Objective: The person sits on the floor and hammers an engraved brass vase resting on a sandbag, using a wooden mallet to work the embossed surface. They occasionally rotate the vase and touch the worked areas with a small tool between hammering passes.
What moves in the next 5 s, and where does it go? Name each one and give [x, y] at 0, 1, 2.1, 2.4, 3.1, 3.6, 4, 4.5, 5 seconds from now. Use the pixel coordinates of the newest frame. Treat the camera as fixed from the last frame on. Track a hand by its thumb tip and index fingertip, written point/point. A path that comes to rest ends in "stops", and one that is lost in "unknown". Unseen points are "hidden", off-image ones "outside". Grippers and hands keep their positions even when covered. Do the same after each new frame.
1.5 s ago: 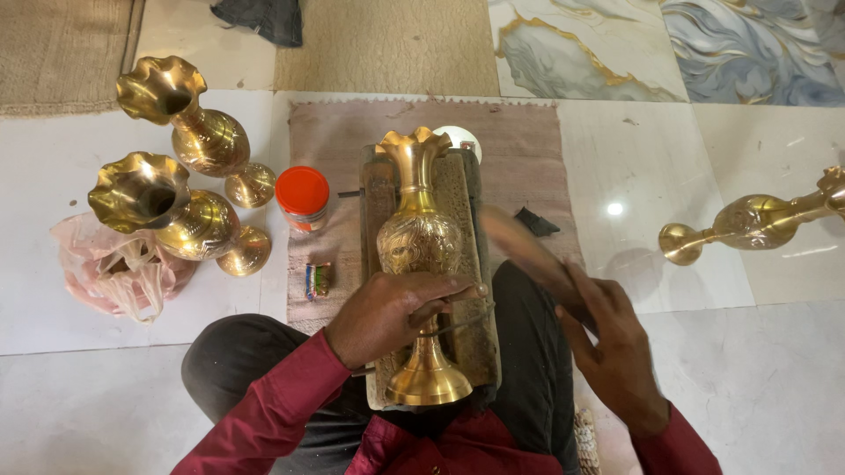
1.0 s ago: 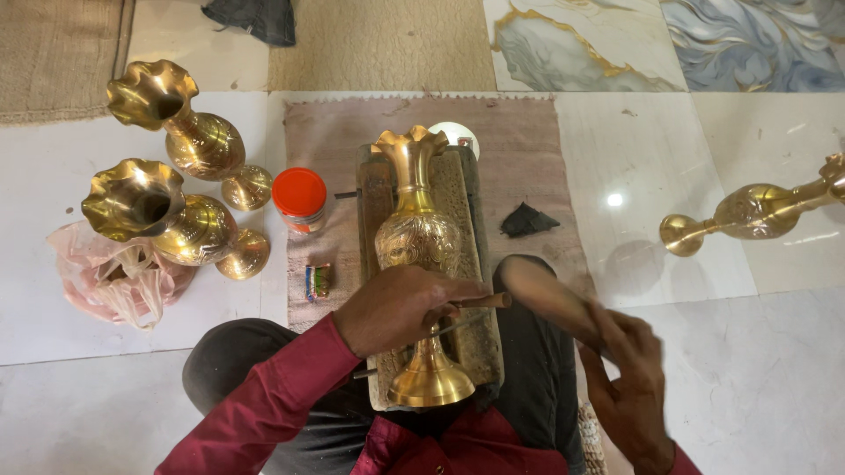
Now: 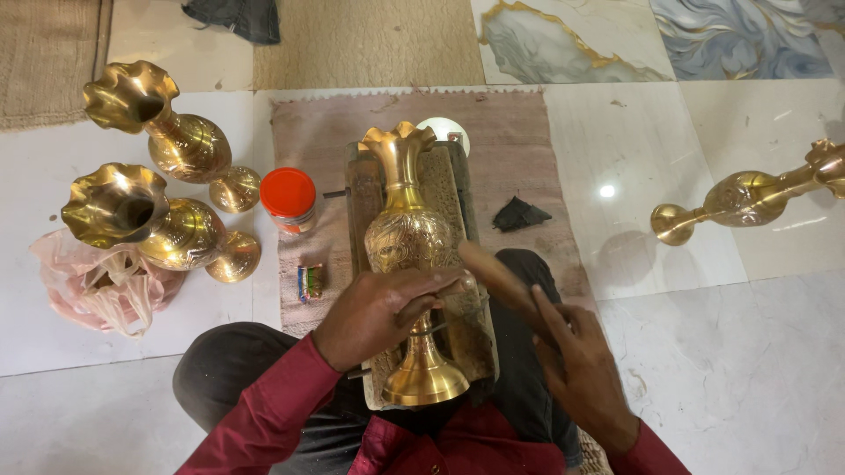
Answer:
wooden mallet stick: [512, 293] [534, 269] [607, 256] [594, 258] [515, 281] [533, 326] [470, 368] [469, 378] [465, 379]
small metal chisel: [449, 286] [447, 289] [457, 288] [457, 290] [383, 274] [344, 318] [356, 323] [354, 325] [369, 328]
left hand: [441, 307]/[463, 272] [434, 310]/[459, 268] [433, 306]/[467, 272] [430, 307]/[466, 273] [394, 298]/[392, 258] [359, 328]/[341, 301] [378, 330]/[353, 310] [377, 331]/[356, 314] [399, 336]/[379, 319]
right hand: [537, 343]/[537, 289] [567, 303]/[568, 258] [572, 303]/[598, 256] [560, 307]/[578, 277] [540, 321]/[546, 271] [489, 345]/[503, 352] [457, 403]/[475, 370] [458, 382]/[470, 369] [458, 387]/[468, 370]

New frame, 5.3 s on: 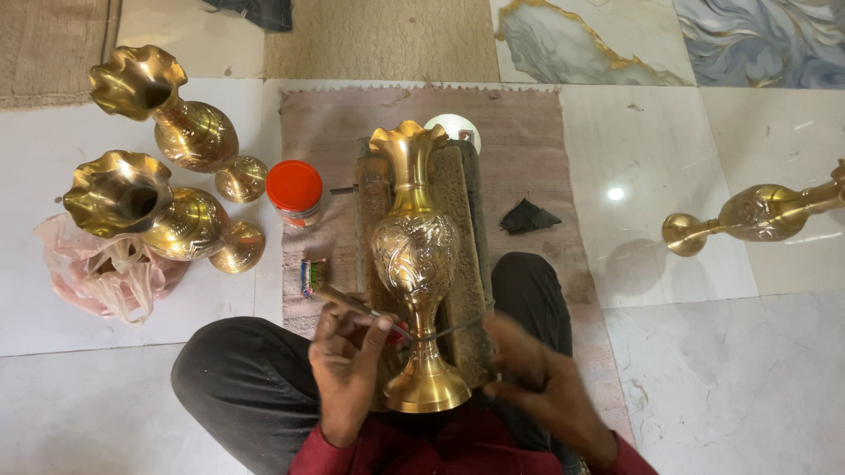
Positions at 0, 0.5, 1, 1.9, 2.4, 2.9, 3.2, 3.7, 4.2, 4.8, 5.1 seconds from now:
wooden mallet stick: [518, 351] [607, 286] [522, 275] [459, 284] [469, 290] [473, 278] [474, 273] [525, 275] [510, 270] [479, 283] [475, 272]
small metal chisel: [359, 309] [379, 294] [394, 301] hidden hidden hidden hidden [434, 290] [439, 291] hidden hidden
left hand: [386, 320]/[369, 299] [399, 308]/[393, 282] [408, 309]/[396, 296] [412, 310]/[401, 300] [409, 313]/[401, 300] [416, 305]/[415, 289] [421, 304]/[420, 286] [435, 306]/[447, 275] [434, 309]/[450, 282] [431, 314]/[445, 295] [428, 307]/[433, 290]
right hand: [495, 389]/[499, 337] [581, 332]/[581, 299] [544, 329]/[553, 269] [541, 314]/[503, 272] [534, 314]/[475, 287] [553, 304]/[499, 274] [544, 306]/[519, 265] [559, 322]/[570, 276] [554, 321]/[542, 276] [557, 311]/[520, 284] [553, 299]/[518, 268]

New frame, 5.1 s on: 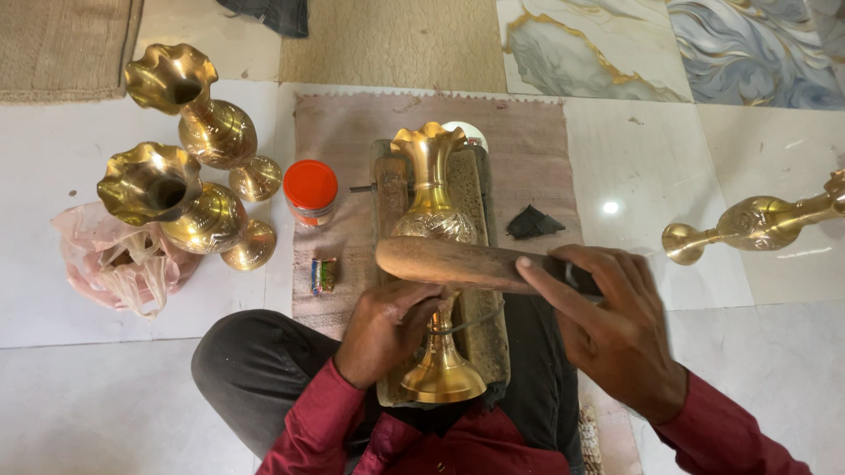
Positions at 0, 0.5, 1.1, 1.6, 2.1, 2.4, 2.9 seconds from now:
wooden mallet stick: [488, 269] [480, 268] [479, 280] [496, 260] [508, 257] [543, 248] [554, 242]
small metal chisel: hidden hidden hidden [431, 292] [459, 285] stops
left hand: [440, 305]/[445, 287] [430, 304]/[426, 290] [431, 310]/[418, 293] [435, 311]/[442, 293] [448, 306]/[466, 274] stops
right hand: [563, 297]/[531, 265] [562, 295]/[499, 265] [548, 310]/[484, 275] [551, 305]/[540, 257] [557, 303]/[547, 254] [570, 302]/[575, 246] [567, 300]/[577, 238]

